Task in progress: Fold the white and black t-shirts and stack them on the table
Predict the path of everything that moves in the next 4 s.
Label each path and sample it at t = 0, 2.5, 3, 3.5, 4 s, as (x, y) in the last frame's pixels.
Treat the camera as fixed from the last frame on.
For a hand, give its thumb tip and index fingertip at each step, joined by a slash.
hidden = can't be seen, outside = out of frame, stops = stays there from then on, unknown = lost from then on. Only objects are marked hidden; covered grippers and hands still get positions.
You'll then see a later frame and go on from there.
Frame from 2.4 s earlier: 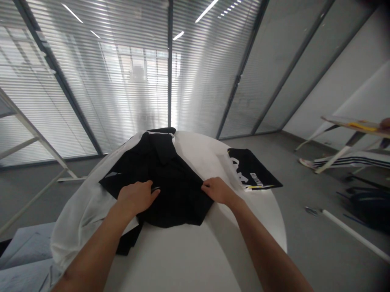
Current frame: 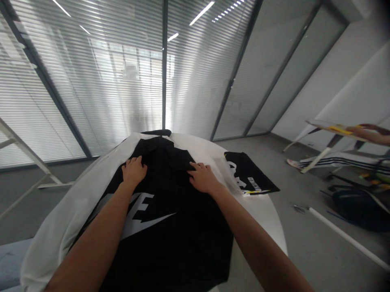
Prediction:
right hand: (191, 178)/(187, 173) (195, 158)/(195, 152) unknown

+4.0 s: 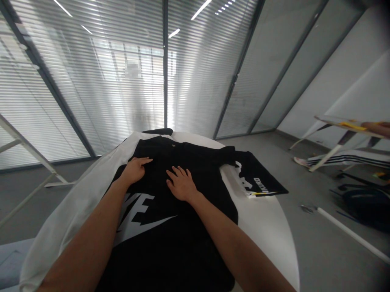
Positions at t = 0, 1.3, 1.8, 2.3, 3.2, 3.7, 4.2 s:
left hand: (141, 167)/(153, 159) (149, 166)/(152, 162) stops
right hand: (168, 180)/(167, 171) (227, 160)/(226, 156) (224, 158)/(223, 153) unknown

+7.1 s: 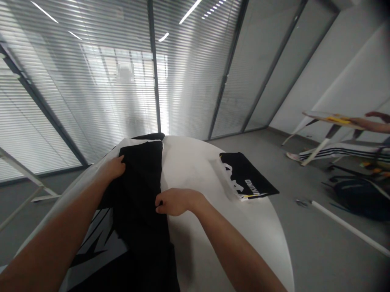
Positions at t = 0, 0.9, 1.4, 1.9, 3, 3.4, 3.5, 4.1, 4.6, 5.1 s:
black Nike t-shirt: (133, 219) (159, 228) (171, 233) (171, 233) (172, 234) (172, 235) (172, 235) (172, 234) stops
left hand: (125, 163)/(123, 156) (149, 175)/(151, 168) (152, 184)/(155, 178) (153, 180)/(157, 166) (154, 177)/(159, 176) (156, 170)/(156, 175) (156, 171)/(157, 172) (156, 171)/(158, 162) (156, 176)/(157, 165) (160, 184)/(161, 172)
right hand: (158, 211)/(158, 210) (179, 187)/(172, 172) (186, 180)/(181, 177) (192, 193)/(183, 187) (190, 179)/(186, 172) (186, 177)/(183, 170) (187, 178)/(183, 170) (192, 172)/(188, 165) (191, 171)/(191, 162) (186, 170)/(189, 162)

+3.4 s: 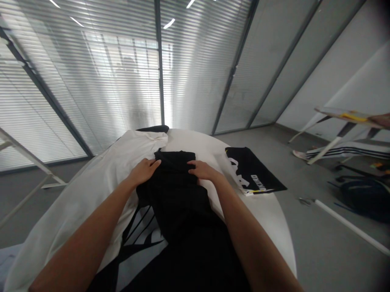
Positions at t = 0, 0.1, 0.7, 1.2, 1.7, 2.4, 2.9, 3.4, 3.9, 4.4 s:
black Nike t-shirt: (175, 225) (175, 226) (175, 224) (176, 224) (177, 223) (176, 217) (181, 208) (183, 202) stops
left hand: (161, 162)/(160, 167) (160, 163)/(161, 164) (161, 163)/(162, 154) (160, 168)/(161, 158) (164, 176)/(165, 164) (161, 171)/(162, 159) (171, 180)/(173, 171) (172, 201)/(176, 187) (173, 220)/(174, 197) (172, 220)/(174, 198)
right hand: (190, 171)/(187, 163) (191, 171)/(187, 163) (197, 166)/(192, 158) (196, 164)/(195, 155) (190, 164)/(194, 156) (189, 170)/(191, 163) (195, 172)/(197, 166) (197, 176)/(198, 166) (186, 212)/(186, 190) (191, 208)/(191, 192)

